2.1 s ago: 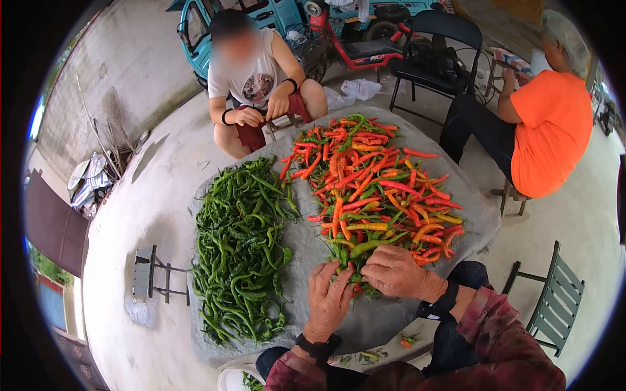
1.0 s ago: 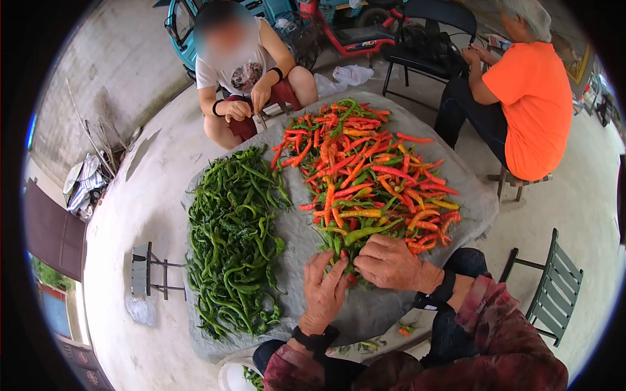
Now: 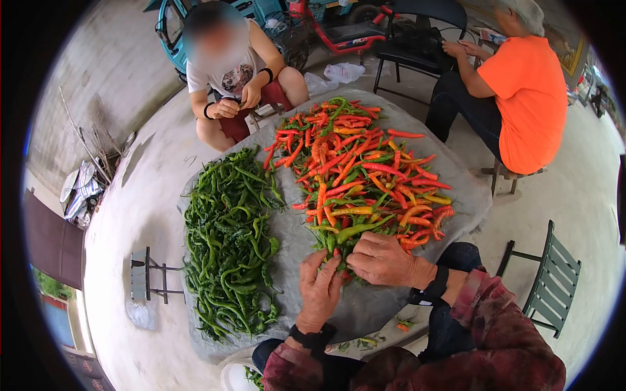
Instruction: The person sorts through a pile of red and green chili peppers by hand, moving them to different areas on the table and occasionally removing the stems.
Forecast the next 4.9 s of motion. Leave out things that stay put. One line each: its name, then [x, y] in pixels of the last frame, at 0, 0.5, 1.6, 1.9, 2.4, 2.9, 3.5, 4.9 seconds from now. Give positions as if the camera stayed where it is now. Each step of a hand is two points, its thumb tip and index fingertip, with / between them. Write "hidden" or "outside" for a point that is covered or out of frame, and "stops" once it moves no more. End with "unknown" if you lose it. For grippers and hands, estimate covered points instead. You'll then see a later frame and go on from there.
long light green chili pepper: [356, 230] [356, 230] [356, 230] [356, 223] [366, 219] hidden hidden hidden
red chili pepper: [343, 188] [343, 188] [343, 188] [343, 188] [343, 188] [343, 188] [343, 188] [347, 215]
right hand: [355, 267]/[359, 264] [356, 266]/[362, 263] [359, 266]/[367, 263] [358, 252]/[356, 238] [385, 222]/[385, 216] [356, 181]/[350, 171] [375, 188]/[373, 186] [363, 218]/[368, 206]

